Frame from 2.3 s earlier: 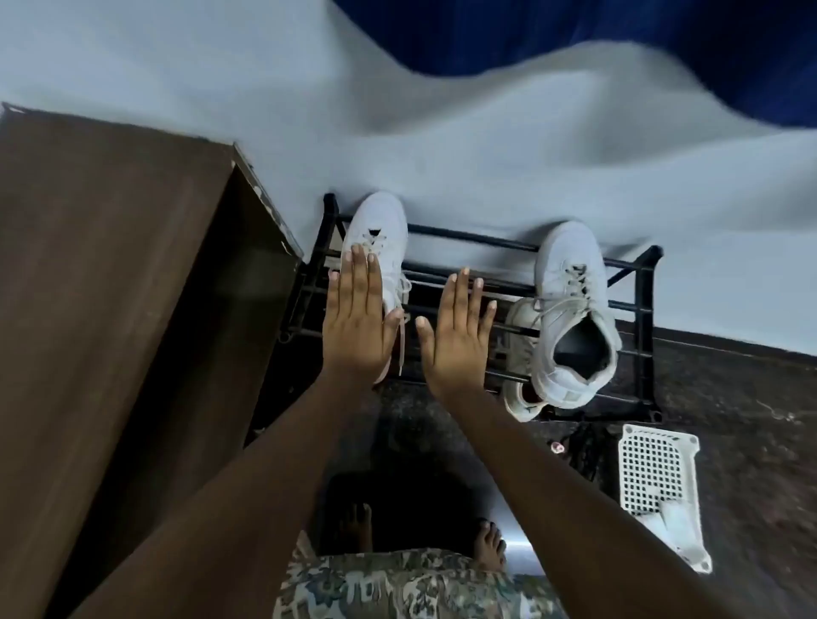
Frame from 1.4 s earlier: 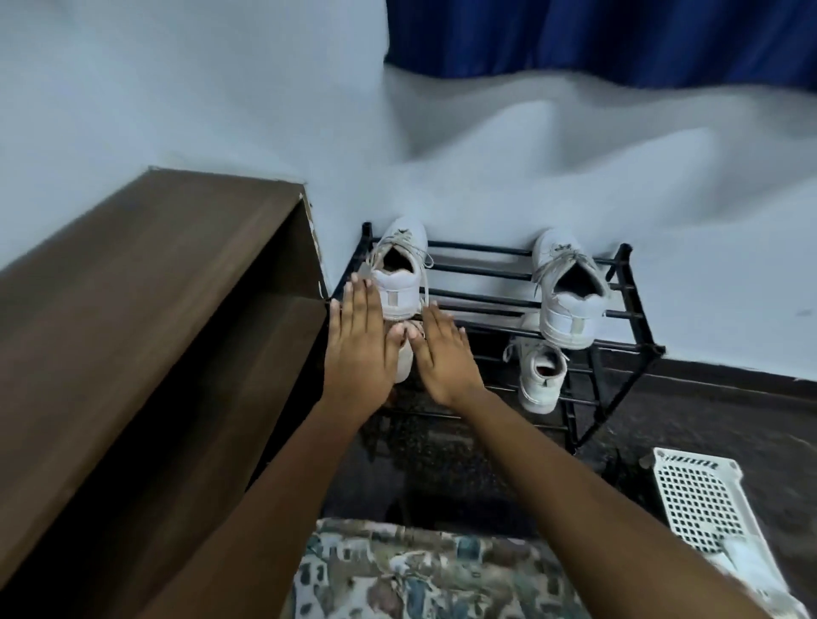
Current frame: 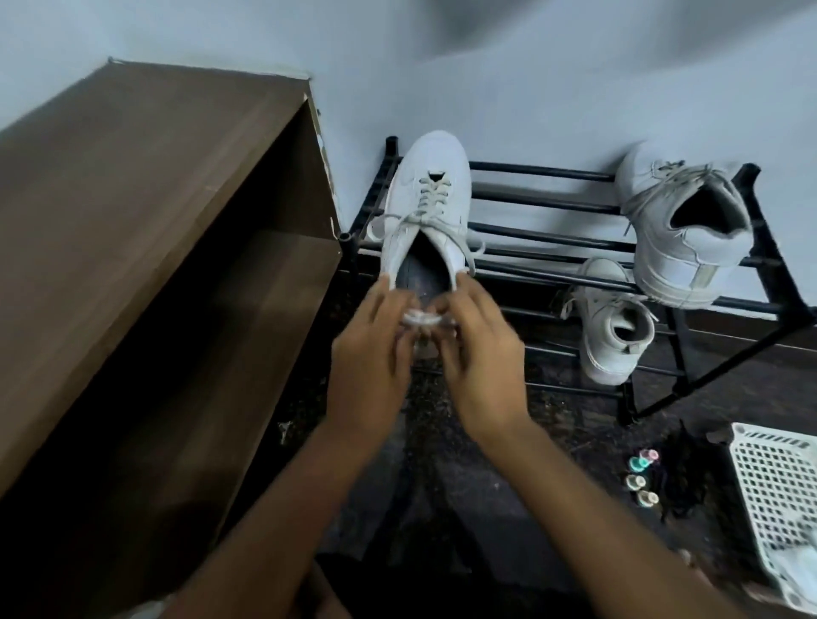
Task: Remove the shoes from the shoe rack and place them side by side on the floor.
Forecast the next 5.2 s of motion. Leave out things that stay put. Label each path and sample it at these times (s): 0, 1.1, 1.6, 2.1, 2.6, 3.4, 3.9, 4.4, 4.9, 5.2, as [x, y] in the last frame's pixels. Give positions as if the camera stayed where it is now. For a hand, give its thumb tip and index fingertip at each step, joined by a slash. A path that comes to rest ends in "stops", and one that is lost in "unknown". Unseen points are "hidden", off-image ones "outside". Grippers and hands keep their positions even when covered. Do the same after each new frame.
white low-top sneaker: [428, 230] [396, 451] [392, 433] [391, 434] [402, 432] stops
white low-top sneaker: [683, 223] [683, 223] [683, 223] [683, 223] [683, 223] [666, 258] [486, 500] [453, 440] [452, 433] [452, 444]
left hand: [412, 317]/[411, 302] [380, 522]/[388, 513] [378, 495]/[378, 496] [373, 485]/[380, 482] [649, 360]/[657, 319] [641, 365]/[659, 349] [478, 577]/[471, 576] [431, 506]/[434, 502] [447, 473]/[443, 461] [417, 336]/[419, 299]
right hand: [439, 319]/[436, 311] [392, 516]/[397, 509] [399, 504]/[393, 495] [449, 505]/[428, 494] [683, 340]/[696, 307] [688, 373]/[697, 365] [499, 587]/[491, 583] [460, 513]/[453, 511] [465, 483]/[460, 464] [443, 337]/[447, 301]

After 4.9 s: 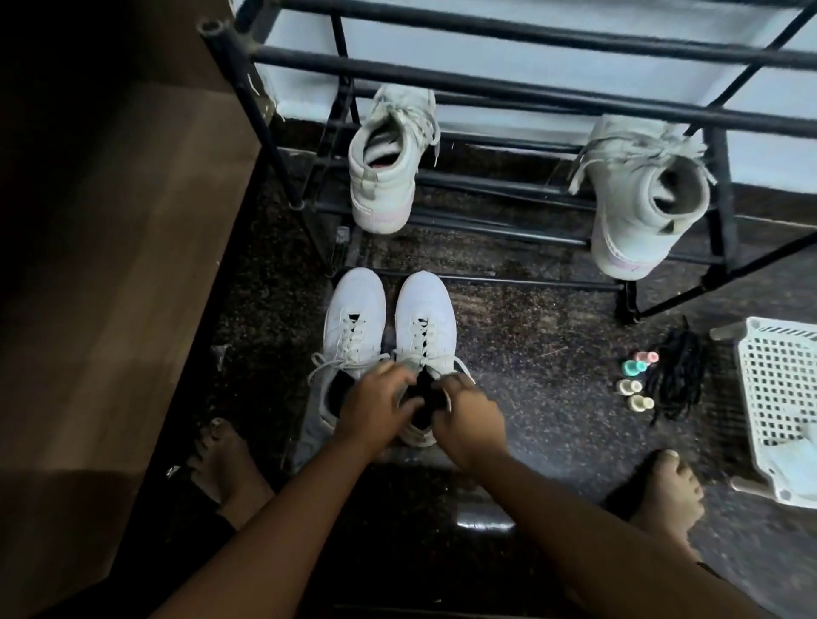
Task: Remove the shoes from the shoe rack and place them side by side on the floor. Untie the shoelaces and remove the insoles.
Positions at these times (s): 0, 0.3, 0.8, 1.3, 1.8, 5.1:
off-white high-top sneaker: [391, 160] [391, 160] [405, 174] [512, 389] [497, 358] [490, 354]
left hand: [419, 396]/[413, 382] [368, 221]/[367, 161] [377, 233]/[391, 211] [536, 490]/[527, 470] [491, 414]/[496, 404] [448, 431]/[458, 416]
right hand: [440, 406]/[434, 384] [405, 221]/[411, 164] [413, 219]/[409, 208] [552, 479]/[548, 481] [514, 415]/[515, 407] [503, 477]/[510, 450]

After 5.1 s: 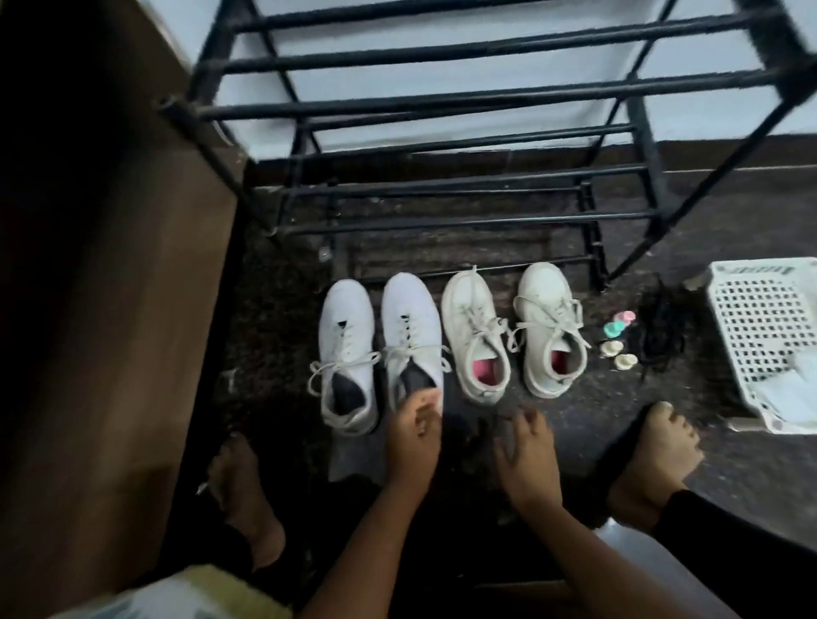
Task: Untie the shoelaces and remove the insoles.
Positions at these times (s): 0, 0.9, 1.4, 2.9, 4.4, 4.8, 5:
white low-top sneaker: [346, 356] [346, 356] [339, 340] [303, 361] [357, 342] stops
left hand: [435, 405]/[444, 392] [327, 385]/[323, 378] [341, 379]/[315, 353] [288, 315]/[308, 296] [342, 415]/[338, 401] stops
right hand: [498, 445]/[503, 420] [333, 366]/[330, 362] [298, 282]/[285, 284] [309, 297]/[338, 319] [342, 405]/[350, 386] [343, 401]/[360, 384] [358, 383]/[363, 371]

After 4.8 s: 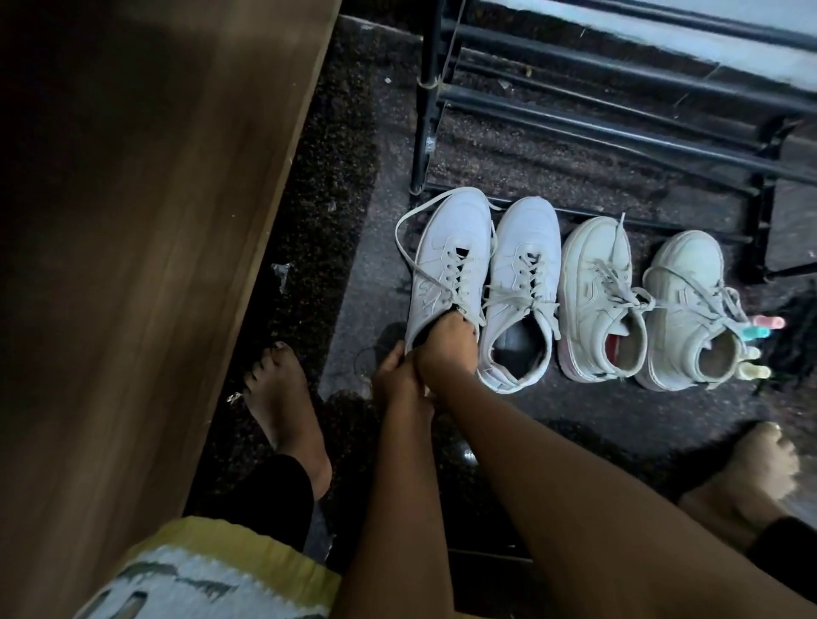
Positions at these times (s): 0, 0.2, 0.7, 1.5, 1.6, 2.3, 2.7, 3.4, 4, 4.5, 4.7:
white low-top sneaker: [522, 294] [522, 294] [522, 294] [522, 294] [522, 294] [522, 294] [522, 294] [522, 294] [522, 294] [534, 270] [531, 273]
black insole: hidden hidden hidden [429, 342] [430, 340] [442, 329] [513, 415] [407, 399] stops
left hand: [418, 357]/[411, 343] [419, 355]/[407, 339] [360, 364]/[362, 350] [417, 359]/[408, 344] [415, 357]/[408, 343] [411, 345]/[404, 330] [406, 337]/[405, 332] [283, 329]/[300, 317] [514, 328]/[520, 323] [520, 352]/[516, 327] [513, 359]/[516, 336]
right hand: [426, 342]/[448, 325] [448, 325]/[453, 310] [440, 340]/[453, 323] [437, 336]/[433, 335] [455, 328]/[449, 330] [443, 335]/[440, 331] [531, 440]/[515, 427] [456, 433]/[455, 422] [546, 365]/[543, 360] [518, 296]/[514, 288] [521, 278]/[520, 275]

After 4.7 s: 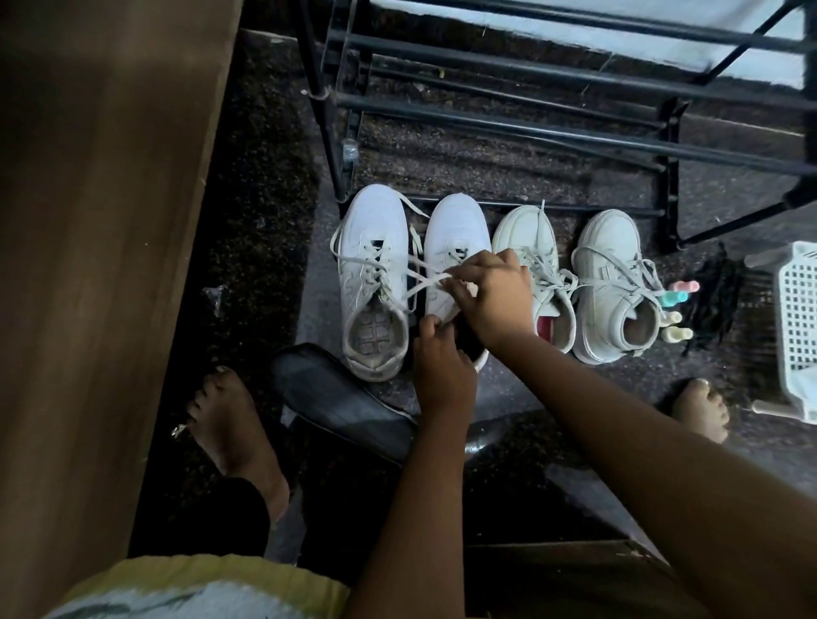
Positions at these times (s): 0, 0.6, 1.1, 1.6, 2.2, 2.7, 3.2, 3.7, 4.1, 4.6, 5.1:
white low-top sneaker: [454, 268] [458, 272] [458, 274] [456, 287] [457, 281] [457, 280] [456, 280] [458, 281] [457, 280] [459, 282] [462, 286]
left hand: [452, 353]/[454, 330] [471, 323]/[457, 310] [471, 337]/[466, 312] [419, 347]/[418, 313] [428, 354]/[424, 355] [427, 354]/[424, 351] [427, 356]/[425, 353] [428, 353]/[422, 350] [430, 351]/[414, 346] [426, 353]/[415, 351] [429, 359]/[424, 355]
right hand: [446, 274]/[447, 270] outside/[616, 7] [479, 326]/[474, 304] [493, 314]/[490, 298] [448, 354]/[448, 357] [453, 354]/[444, 346] [458, 349]/[458, 347] [454, 355]/[450, 349] [453, 346]/[453, 344] [449, 348]/[453, 350] [455, 346]/[442, 356]

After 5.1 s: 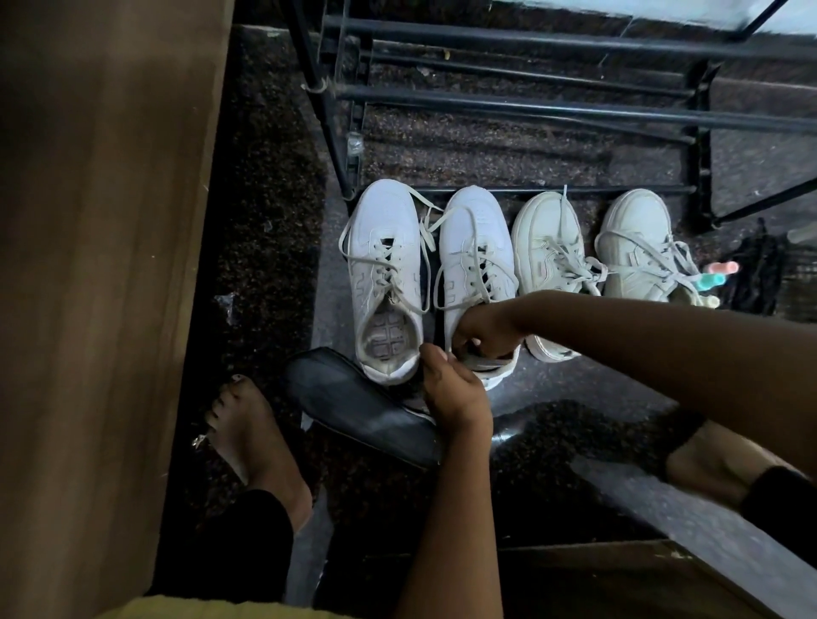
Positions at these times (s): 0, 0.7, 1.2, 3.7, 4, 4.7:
off-white high-top sneaker: [554, 262] [554, 262] [554, 262] [554, 262] [554, 262] [571, 266]
black insole: [475, 347] [482, 349] [478, 333] hidden [477, 413] [477, 413]
left hand: [447, 359]/[442, 355] [465, 357]/[443, 354] [456, 343]/[444, 348] unknown
right hand: [474, 344]/[461, 355] [498, 348]/[494, 354] [485, 368]/[481, 374] unknown

